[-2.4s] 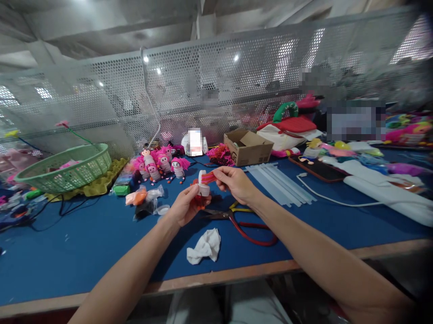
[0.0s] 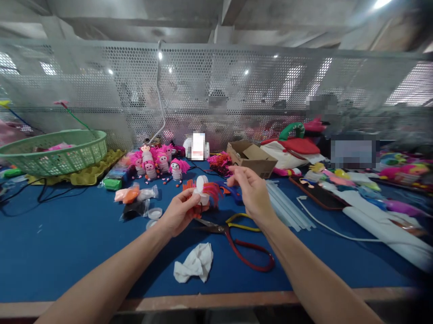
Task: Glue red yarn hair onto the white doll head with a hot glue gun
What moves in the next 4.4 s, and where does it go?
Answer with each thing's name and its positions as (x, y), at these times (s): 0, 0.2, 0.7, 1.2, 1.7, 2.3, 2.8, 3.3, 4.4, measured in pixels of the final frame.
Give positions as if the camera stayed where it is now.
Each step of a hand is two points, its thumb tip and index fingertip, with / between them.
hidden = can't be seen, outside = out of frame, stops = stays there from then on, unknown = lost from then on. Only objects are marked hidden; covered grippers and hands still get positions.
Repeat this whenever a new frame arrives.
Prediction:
white doll head with red yarn hair: (203, 191) (209, 195) (208, 196) (209, 195) (208, 195) (184, 168) (192, 170) (192, 183) (193, 184)
blue hot glue gun: (231, 191) (231, 191) (231, 191) (231, 191) (231, 191) (231, 191) (229, 188) (234, 171) (233, 177)
left hand: (201, 194)/(204, 193) (207, 201)/(209, 198) (207, 201)/(210, 197) (208, 202)/(210, 198) (207, 201)/(210, 198) (184, 173)/(187, 171) (190, 176)/(192, 175) (188, 185)/(192, 185) (190, 187)/(193, 188)
right hand: (236, 171)/(229, 171) (219, 181)/(212, 189) (210, 193)/(210, 193) (212, 189)/(214, 195) (213, 189)/(213, 195) (236, 165)/(230, 169) (228, 188)/(229, 187) (229, 185)/(232, 184) (225, 187)/(228, 198)

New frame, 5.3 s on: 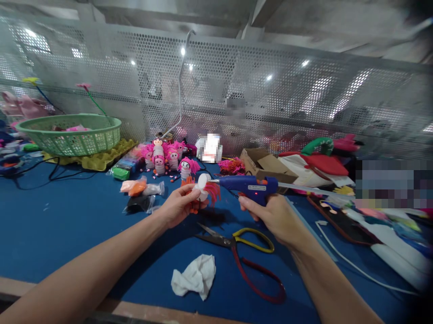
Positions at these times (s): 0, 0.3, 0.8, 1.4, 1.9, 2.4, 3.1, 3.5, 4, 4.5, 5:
blue hot glue gun: (252, 187) (253, 187) (254, 187) (254, 187) (262, 187) (255, 189) stops
right hand: (240, 197)/(245, 211) (241, 197)/(245, 211) (241, 197)/(246, 211) (243, 198)/(243, 205) (246, 197)/(243, 202) (242, 199)/(241, 206) (241, 200)/(242, 209) stops

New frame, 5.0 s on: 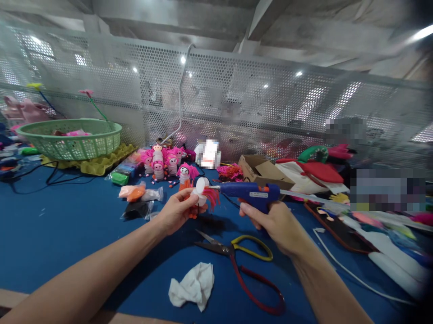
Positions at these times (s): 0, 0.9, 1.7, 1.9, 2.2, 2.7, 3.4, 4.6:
white doll head with red yarn hair: (202, 191) (205, 194) (205, 193) (205, 192) (208, 196) (224, 226) (217, 209) (216, 205)
blue hot glue gun: (254, 193) (249, 192) (243, 199) (244, 200) (243, 201) (243, 203) (244, 206) hidden
left hand: (199, 195)/(200, 194) (201, 199)/(202, 193) (201, 199)/(201, 192) (201, 199)/(201, 191) (205, 204)/(204, 193) (217, 236)/(220, 215) (211, 216)/(215, 207) (211, 208)/(214, 207)
right hand: (241, 204)/(243, 216) (242, 202)/(239, 204) (235, 201)/(240, 207) (236, 204)/(240, 210) (237, 202)/(249, 215) (223, 194)/(218, 195) (255, 181)/(256, 186) (231, 205)/(225, 205)

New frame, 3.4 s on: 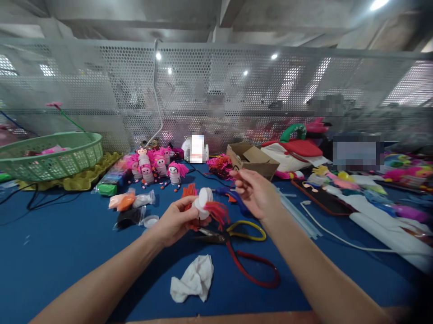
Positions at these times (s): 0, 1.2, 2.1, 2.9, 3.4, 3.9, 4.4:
right hand: (237, 170)/(240, 174) (216, 197)/(210, 198) (217, 196)/(211, 199) (215, 196)/(213, 200) (213, 197)/(209, 197) (213, 198)/(208, 199) (216, 197)/(211, 200)

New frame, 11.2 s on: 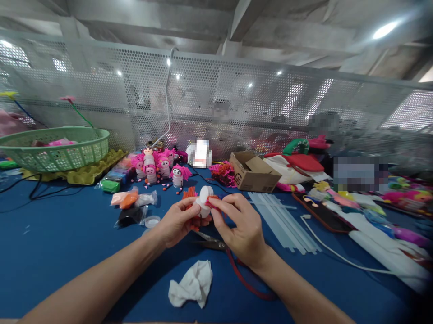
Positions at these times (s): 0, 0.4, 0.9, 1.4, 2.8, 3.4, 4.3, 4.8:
white doll head with red yarn hair: (206, 202) (205, 200) (205, 201) (205, 201) (220, 227) (220, 226) (210, 206) (209, 207)
left hand: (201, 206)/(207, 201) (201, 205)/(206, 202) (201, 205)/(206, 202) (200, 205)/(206, 201) (211, 235)/(219, 224) (210, 234)/(218, 223) (205, 210)/(210, 209) (204, 211)/(210, 208)
right hand: (216, 211)/(208, 202) (222, 208)/(214, 198) (219, 209)/(213, 200) (225, 203)/(224, 206) (209, 201)/(210, 204) (211, 198)/(212, 201) (222, 203)/(217, 204) (224, 204)/(216, 204)

